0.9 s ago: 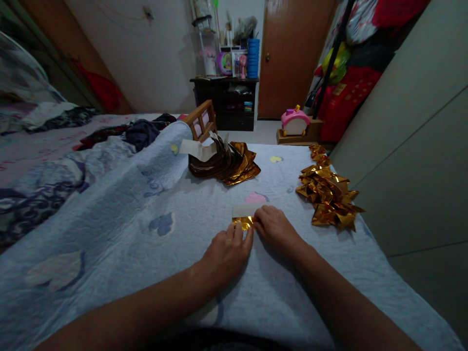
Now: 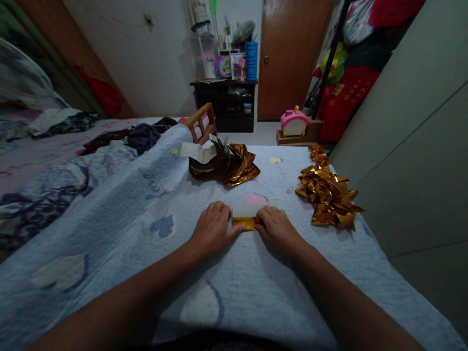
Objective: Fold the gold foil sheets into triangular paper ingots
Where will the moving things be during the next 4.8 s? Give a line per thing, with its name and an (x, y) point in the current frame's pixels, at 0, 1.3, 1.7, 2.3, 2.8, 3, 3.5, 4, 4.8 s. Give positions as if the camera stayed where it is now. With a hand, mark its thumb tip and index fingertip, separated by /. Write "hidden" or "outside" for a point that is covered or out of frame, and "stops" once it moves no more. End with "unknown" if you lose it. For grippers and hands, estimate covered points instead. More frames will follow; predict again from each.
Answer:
gold foil sheet with white backing: (245, 218) (250, 212) (246, 210) (251, 215) (252, 217) stops
left hand: (239, 226)/(230, 220) (247, 202)/(236, 192) (243, 205)/(239, 195) (246, 231)/(253, 229) (252, 231)/(257, 233) (252, 234)/(256, 233) (254, 231)/(254, 233) (254, 228)/(252, 232) (253, 225)/(250, 232)
right hand: (258, 224)/(258, 225) (276, 229)/(260, 196) (256, 225)/(244, 222) (254, 233)/(249, 233) (267, 234)/(261, 234) (265, 233)/(261, 235) (262, 228)/(260, 232) (263, 227)/(262, 233) (263, 225)/(264, 231)

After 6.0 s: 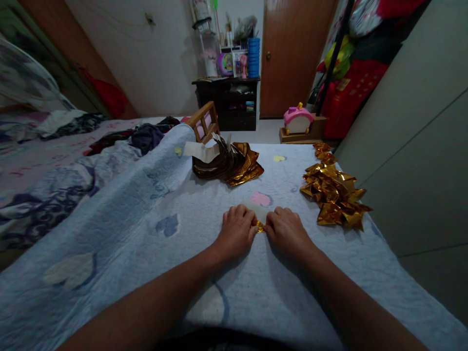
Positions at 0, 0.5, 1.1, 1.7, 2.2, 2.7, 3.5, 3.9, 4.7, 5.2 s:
gold foil sheet with white backing: (260, 218) (258, 218) (257, 220) (257, 220) (258, 216) (261, 215) (265, 234) (260, 233) (260, 239) (263, 241)
left hand: (256, 227)/(254, 225) (256, 227)/(254, 226) (255, 229)/(254, 225) (251, 230)/(251, 209) (254, 230)/(252, 195) (255, 226)/(245, 194) (261, 237)/(267, 219) (255, 224)/(258, 220) (250, 231)/(255, 229) (261, 238)/(270, 231)
right hand: (265, 224)/(268, 227) (261, 225)/(263, 225) (259, 226)/(266, 222) (271, 225)/(268, 214) (262, 231)/(264, 195) (260, 228)/(260, 226) (272, 208)/(267, 205) (271, 218)/(270, 213) (273, 222)/(268, 215) (271, 223)/(269, 222)

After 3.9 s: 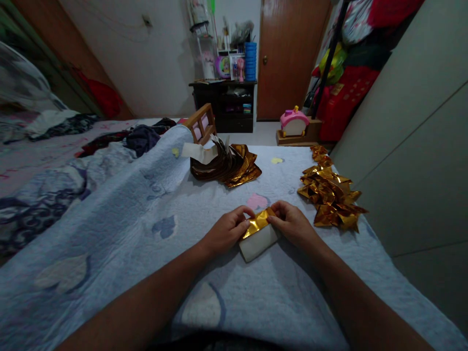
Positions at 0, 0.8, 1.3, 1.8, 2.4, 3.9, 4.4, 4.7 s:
gold foil sheet with white backing: (258, 233) (258, 239) (261, 241) (261, 241) (262, 242) (267, 239) stops
left hand: (253, 224)/(256, 220) (248, 231)/(253, 230) (258, 238)/(267, 231) (257, 238)/(265, 232) (257, 237)/(266, 229) (257, 238)/(262, 234) stops
right hand: (269, 218)/(268, 214) (271, 222)/(265, 215) (269, 223)/(267, 222) (270, 226)/(266, 227) (268, 228)/(263, 232) (274, 227)/(264, 235) (287, 232)/(267, 232) (290, 234)/(270, 233)

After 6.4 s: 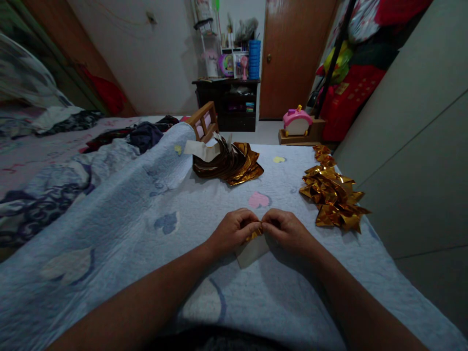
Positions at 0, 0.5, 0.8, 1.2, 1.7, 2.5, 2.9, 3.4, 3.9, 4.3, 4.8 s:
gold foil sheet with white backing: (253, 246) (251, 242) (252, 241) (253, 239) (258, 223) (256, 223) (257, 223) (252, 215) stops
left hand: (260, 225)/(258, 230) (255, 219)/(253, 229) (255, 218)/(254, 228) (256, 219)/(256, 219) (248, 214)/(249, 210) (244, 221)/(250, 221) (244, 221)/(251, 223) (249, 210)/(251, 208) (251, 219)/(251, 216) (248, 218)/(247, 215) (247, 219)/(246, 215)
right hand: (264, 225)/(264, 231) (262, 225)/(267, 236) (265, 225)/(268, 235) (265, 225)/(266, 225) (273, 214)/(273, 215) (272, 219)/(268, 221) (272, 219)/(266, 220) (261, 234)/(257, 220) (260, 235)/(255, 237) (265, 233)/(255, 233) (260, 223)/(252, 226)

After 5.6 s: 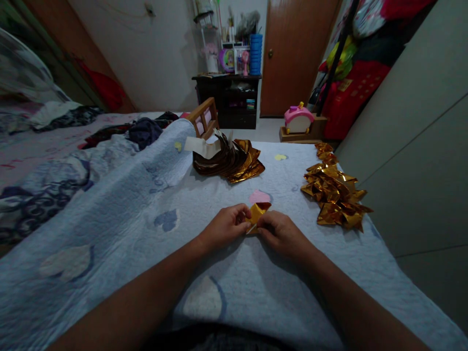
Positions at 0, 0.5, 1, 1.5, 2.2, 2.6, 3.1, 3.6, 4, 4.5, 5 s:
right hand: (260, 229)/(258, 233) (259, 226)/(259, 233) (259, 226)/(260, 232) (260, 226)/(260, 232) (259, 225)/(257, 228) (253, 226)/(255, 223) (264, 227)/(263, 211) (271, 220)/(275, 202) (261, 228)/(266, 201) (266, 229)/(264, 195) (269, 223)/(265, 194)

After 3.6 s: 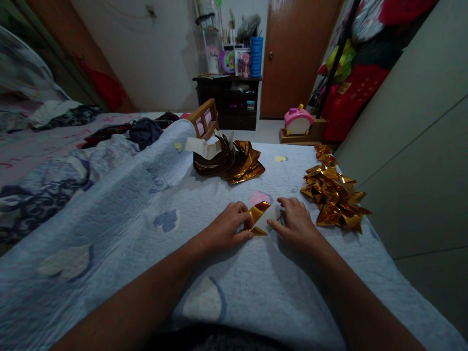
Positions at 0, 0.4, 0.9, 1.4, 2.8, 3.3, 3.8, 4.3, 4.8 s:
gold foil sheet with white backing: (261, 218) (262, 216) (262, 219) (263, 215) (258, 220) (259, 220) (263, 225) stops
left hand: (250, 234)/(251, 230) (254, 231)/(256, 222) (251, 220)/(252, 225) (244, 229)/(251, 224) (258, 232)/(256, 229) (257, 234)/(256, 219) (260, 241)/(263, 226) stops
right hand: (271, 221)/(275, 204) (261, 229)/(266, 202) (266, 230)/(264, 196) (269, 224)/(265, 195) (264, 225)/(262, 207) (263, 223)/(260, 203) (269, 213)/(268, 201) (269, 212)/(263, 210) (265, 215)/(259, 216)

